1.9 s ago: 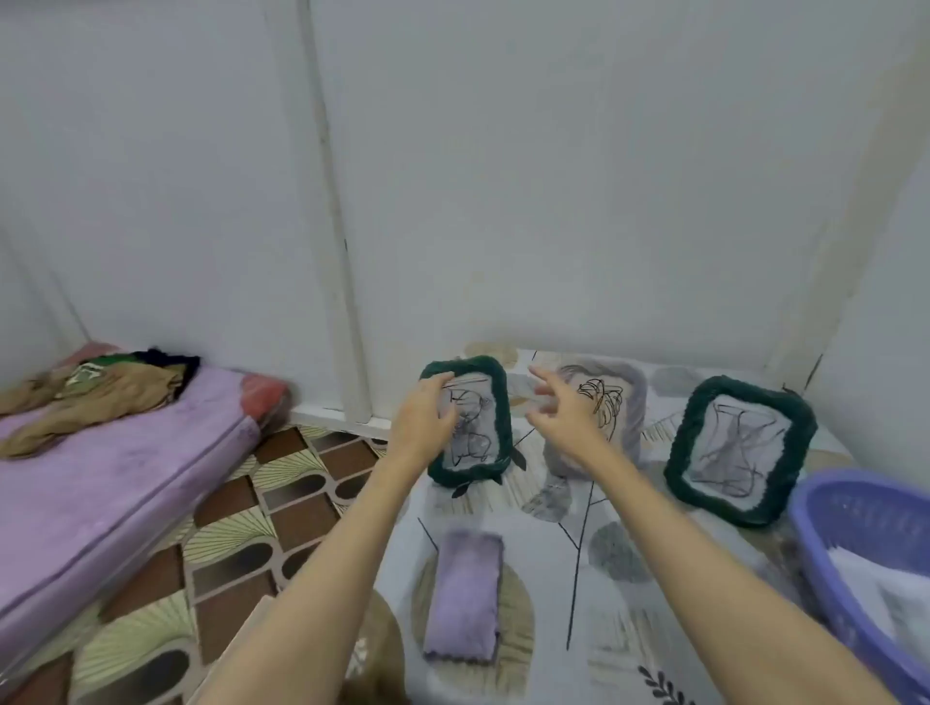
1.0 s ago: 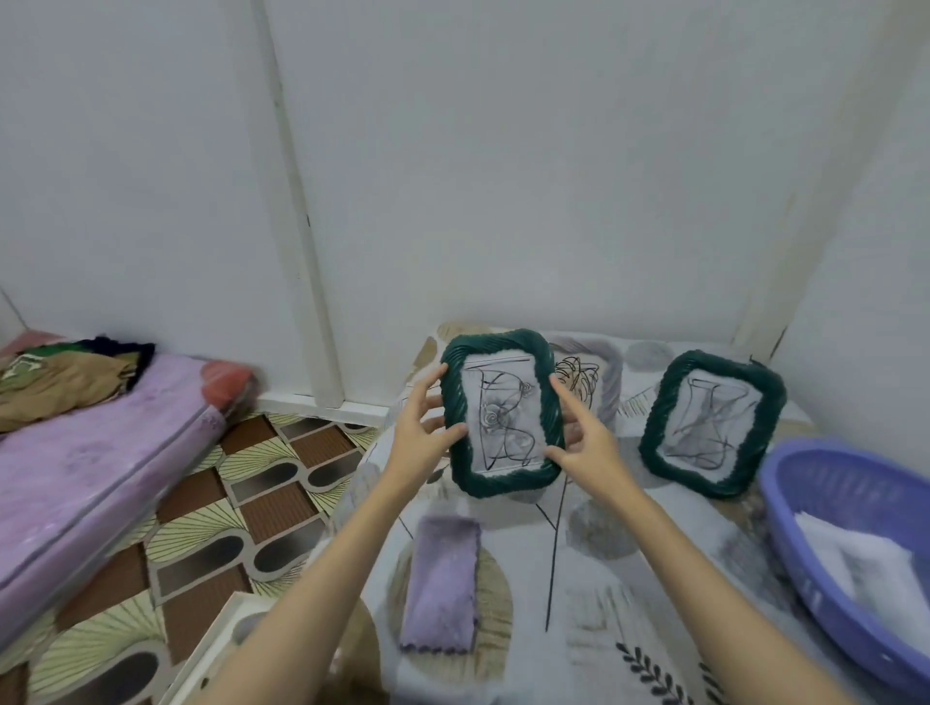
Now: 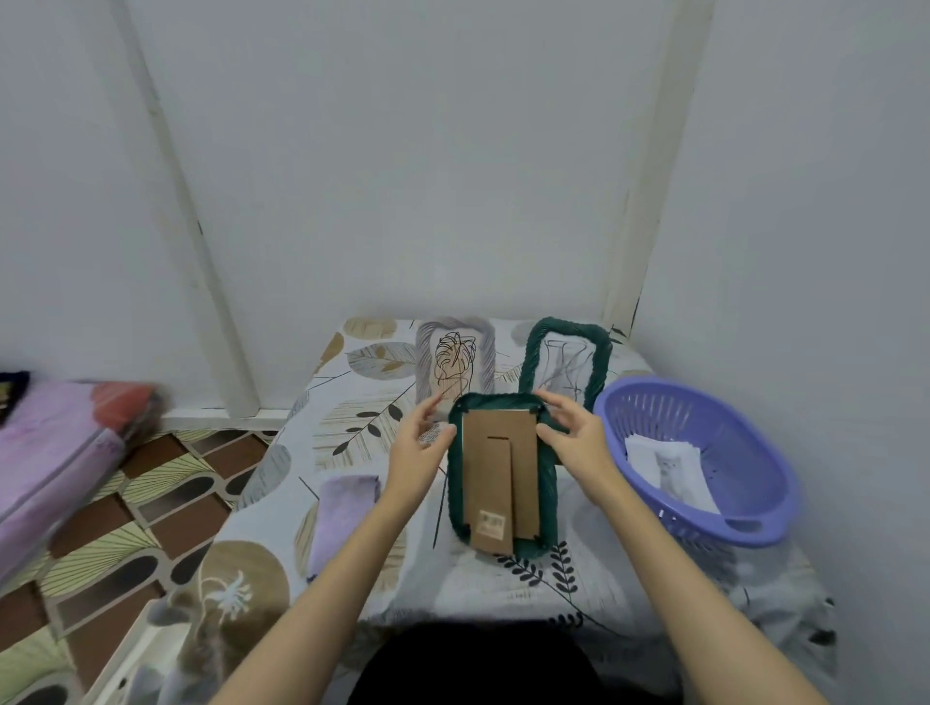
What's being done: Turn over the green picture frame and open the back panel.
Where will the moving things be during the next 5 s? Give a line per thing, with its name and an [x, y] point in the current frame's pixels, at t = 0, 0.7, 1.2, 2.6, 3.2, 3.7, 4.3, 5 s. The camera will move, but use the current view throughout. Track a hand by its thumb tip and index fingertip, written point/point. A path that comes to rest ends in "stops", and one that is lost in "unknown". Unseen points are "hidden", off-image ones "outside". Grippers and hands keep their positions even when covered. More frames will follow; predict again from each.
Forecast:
green picture frame: [503, 474] [484, 498] [490, 504] [488, 514] [488, 513] [493, 516] [496, 515] [513, 516]
brown cardboard back panel: [500, 475] [482, 497] [489, 503] [486, 509] [488, 504] [490, 496] [421, 492] [417, 513]
left hand: [453, 426]/[445, 392] [447, 428]/[450, 412] [466, 443]/[452, 425] [461, 574]/[456, 563] [480, 532]/[471, 531] [501, 560]/[464, 487] [417, 545]/[393, 468] [438, 546]/[421, 488]
right hand: [538, 427]/[531, 389] [512, 430]/[509, 410] [508, 444]/[519, 416] [531, 570]/[524, 556] [494, 542]/[505, 538] [502, 562]/[510, 513] [548, 519]/[544, 509] [557, 523]/[556, 506]

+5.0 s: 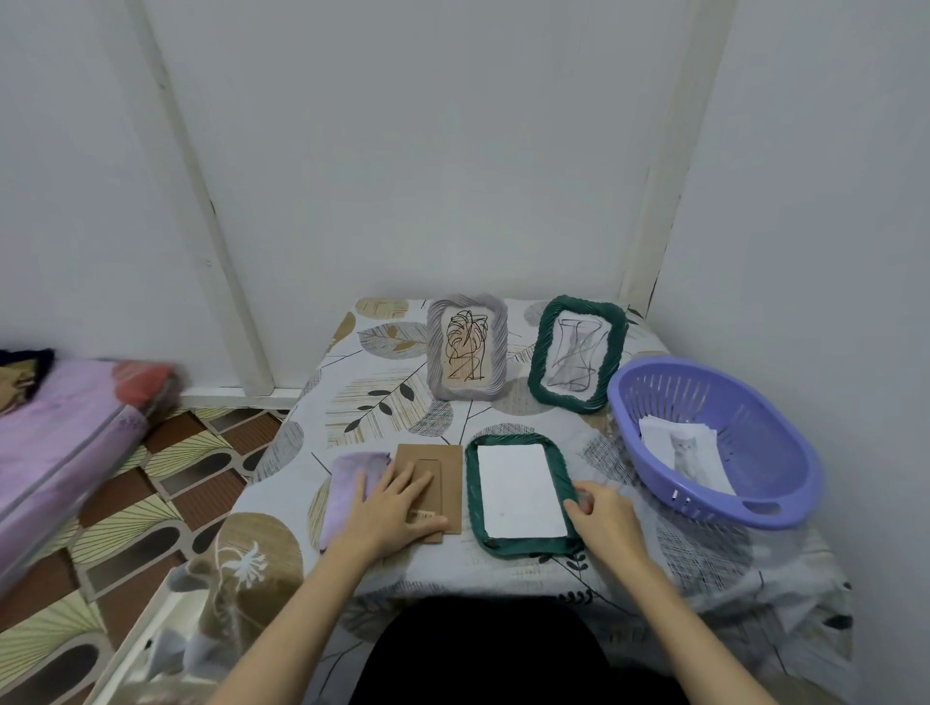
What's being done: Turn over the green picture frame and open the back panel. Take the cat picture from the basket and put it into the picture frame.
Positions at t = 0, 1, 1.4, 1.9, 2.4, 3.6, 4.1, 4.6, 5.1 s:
white-backed grey picture: [520, 490] [522, 443] [577, 448] [634, 475] [626, 474] stops
cat picture: [684, 455] [684, 455] [684, 455] [684, 455] [688, 452] [597, 371] [522, 463] [516, 484] [519, 475]
left hand: [448, 521]/[431, 466] [508, 457]/[495, 415] [552, 459]/[549, 412] [624, 485]/[598, 434] [619, 418]/[607, 402] [568, 410]/[559, 364] [496, 494]/[490, 447] [495, 524]/[489, 471] [495, 531]/[489, 470]
right hand: [568, 502]/[567, 486] [552, 454]/[558, 454] [662, 483]/[659, 445] [671, 465]/[665, 432] [691, 450]/[695, 434] [606, 410]/[599, 395] [552, 501]/[543, 474] [541, 521]/[541, 490] [533, 513]/[535, 470]

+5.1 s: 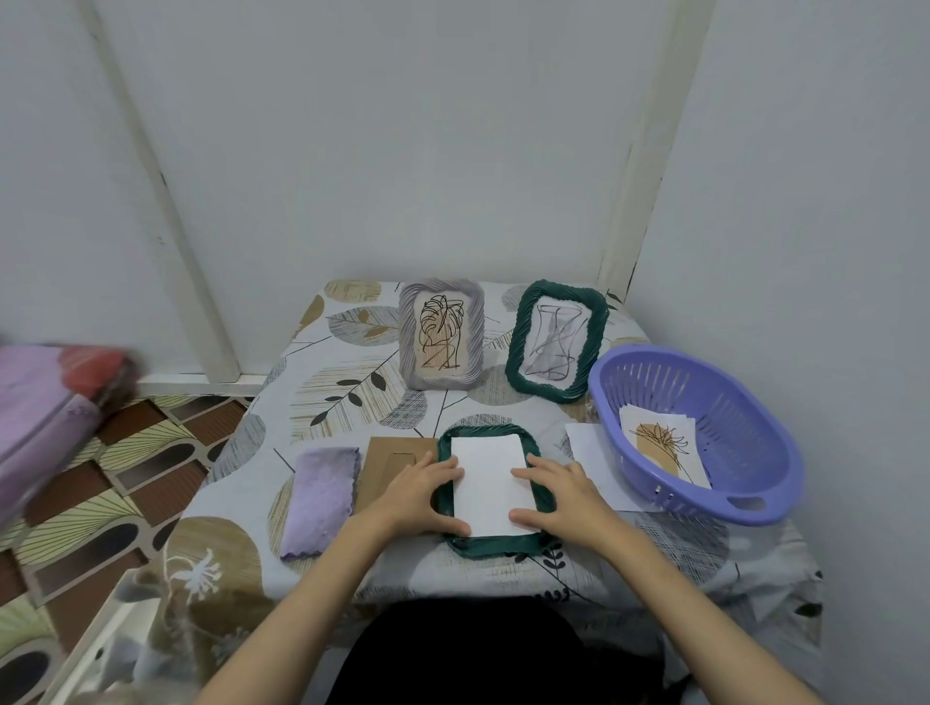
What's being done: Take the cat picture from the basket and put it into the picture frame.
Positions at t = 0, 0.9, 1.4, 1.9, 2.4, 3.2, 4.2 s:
brown cardboard back panel: [392, 470] [398, 475] [460, 434] [504, 469] [495, 477] [493, 485] [494, 489]
left hand: [470, 529]/[463, 464] [412, 471]/[369, 461] [473, 433]/[441, 418] [481, 497]/[465, 441] [472, 506]/[458, 446] [469, 510]/[457, 457] [459, 450]/[455, 429]
right hand: [509, 510]/[511, 464] [526, 498]/[533, 470] [500, 449]/[504, 410] [527, 493]/[526, 449] [519, 501]/[520, 457] [520, 516]/[532, 501] [513, 446]/[511, 424]

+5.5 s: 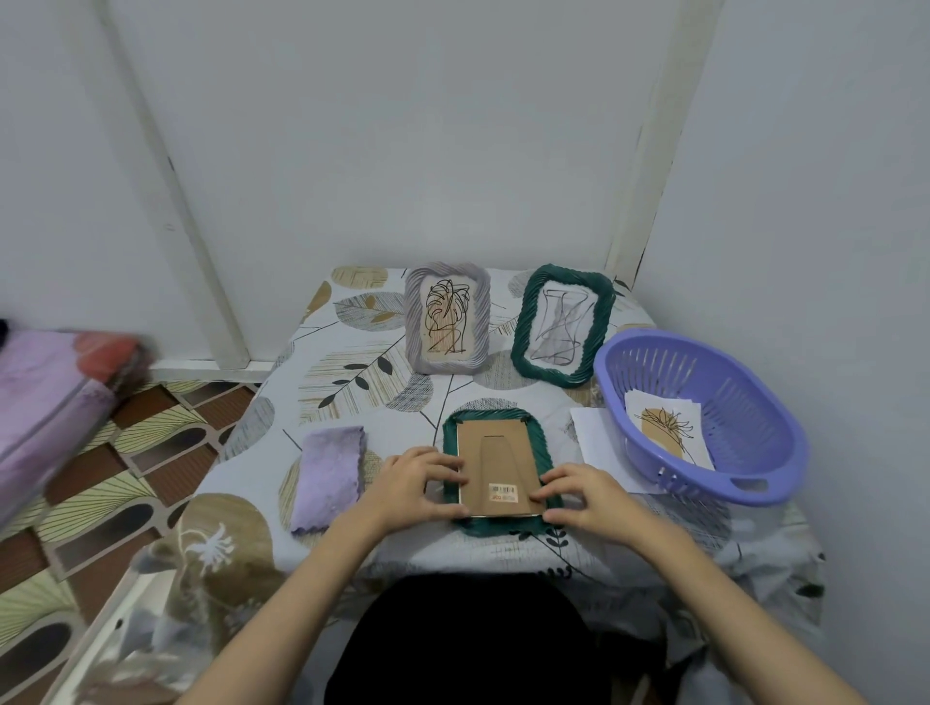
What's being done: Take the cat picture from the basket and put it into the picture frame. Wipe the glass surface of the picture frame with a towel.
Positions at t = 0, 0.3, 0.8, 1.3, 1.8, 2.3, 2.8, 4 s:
green picture frame: [497, 471] [500, 472] [499, 472] [499, 472] [510, 433] [491, 452] [472, 475] [470, 476]
brown cardboard back panel: [497, 467] [498, 468] [498, 469] [498, 468] [517, 426] hidden hidden hidden
cat picture: hidden hidden hidden hidden hidden [489, 447] [472, 472] [462, 471]
purple towel: [327, 478] [327, 478] [327, 478] [327, 478] [327, 478] [327, 478] [327, 478] [492, 480]
left hand: [469, 512]/[470, 478] [472, 524]/[472, 483] [471, 514]/[465, 494] [459, 480]/[446, 453] [449, 418]/[453, 409] [461, 500]/[440, 453] [454, 502]/[423, 458] [410, 444]/[408, 422]
right hand: [539, 516]/[530, 494] [538, 520]/[531, 497] [538, 514]/[531, 499] [545, 487]/[531, 474] [514, 479]/[504, 421] [505, 488]/[540, 443] [482, 537]/[530, 534] [503, 456]/[497, 419]

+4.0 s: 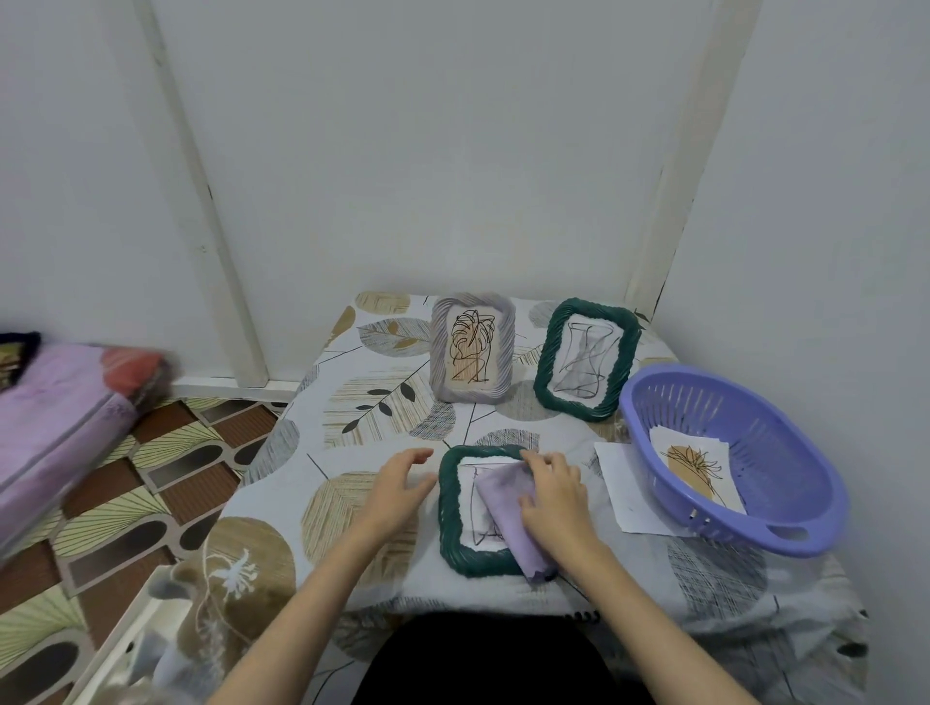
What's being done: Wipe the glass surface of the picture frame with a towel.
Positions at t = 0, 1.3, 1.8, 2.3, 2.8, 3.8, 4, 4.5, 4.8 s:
purple towel: [514, 515] [507, 489] [526, 491] [511, 502] [542, 533] [519, 533] [545, 537] [552, 485] [514, 485]
left hand: [436, 475]/[433, 451] [454, 500]/[451, 464] stops
right hand: [529, 491]/[523, 452] [478, 485]/[464, 458] [508, 497]/[480, 467] [493, 519]/[462, 497] [543, 564]/[492, 538] [515, 541]/[468, 517] [541, 571]/[495, 544] [538, 496]/[514, 491] [498, 490]/[471, 464]

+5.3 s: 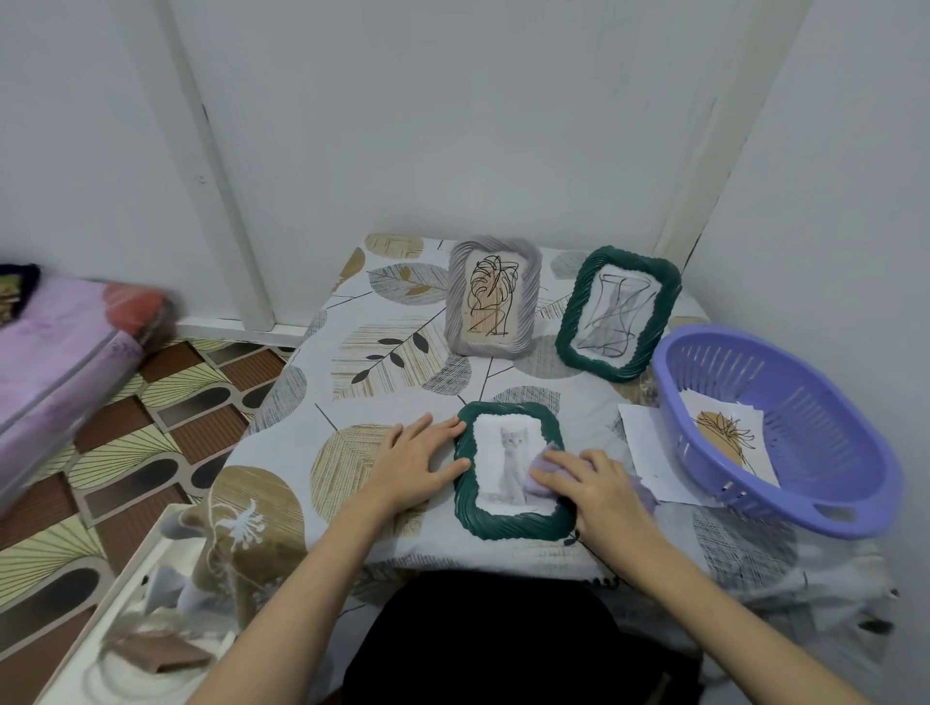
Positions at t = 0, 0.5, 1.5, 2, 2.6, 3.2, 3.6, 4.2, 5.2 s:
green picture frame: [513, 470] [513, 469] [510, 469] [512, 470] [510, 469] [519, 473] [511, 469] [516, 443] [385, 295]
cat picture: [511, 465] [512, 465] [509, 464] [513, 464] [510, 456] [511, 460] [511, 463] [516, 440] [386, 295]
purple towel: [581, 480] [588, 497] [567, 477] [589, 450] [527, 496] [510, 474] [386, 473] [383, 459] [383, 459]
left hand: [468, 460]/[467, 419] [472, 460]/[466, 420] [467, 460]/[466, 420] [470, 459]/[467, 420] [449, 443]/[466, 420] [490, 433]/[494, 432] [403, 432]/[390, 399] [478, 444]/[458, 388] [354, 299]/[333, 250]
right hand: [575, 497]/[536, 473] [578, 519]/[535, 497] [564, 502]/[516, 484] [557, 462]/[547, 460] [528, 524]/[475, 493] [543, 429]/[535, 413] [548, 469]/[569, 484] [560, 453]/[572, 427] [418, 299]/[430, 228]

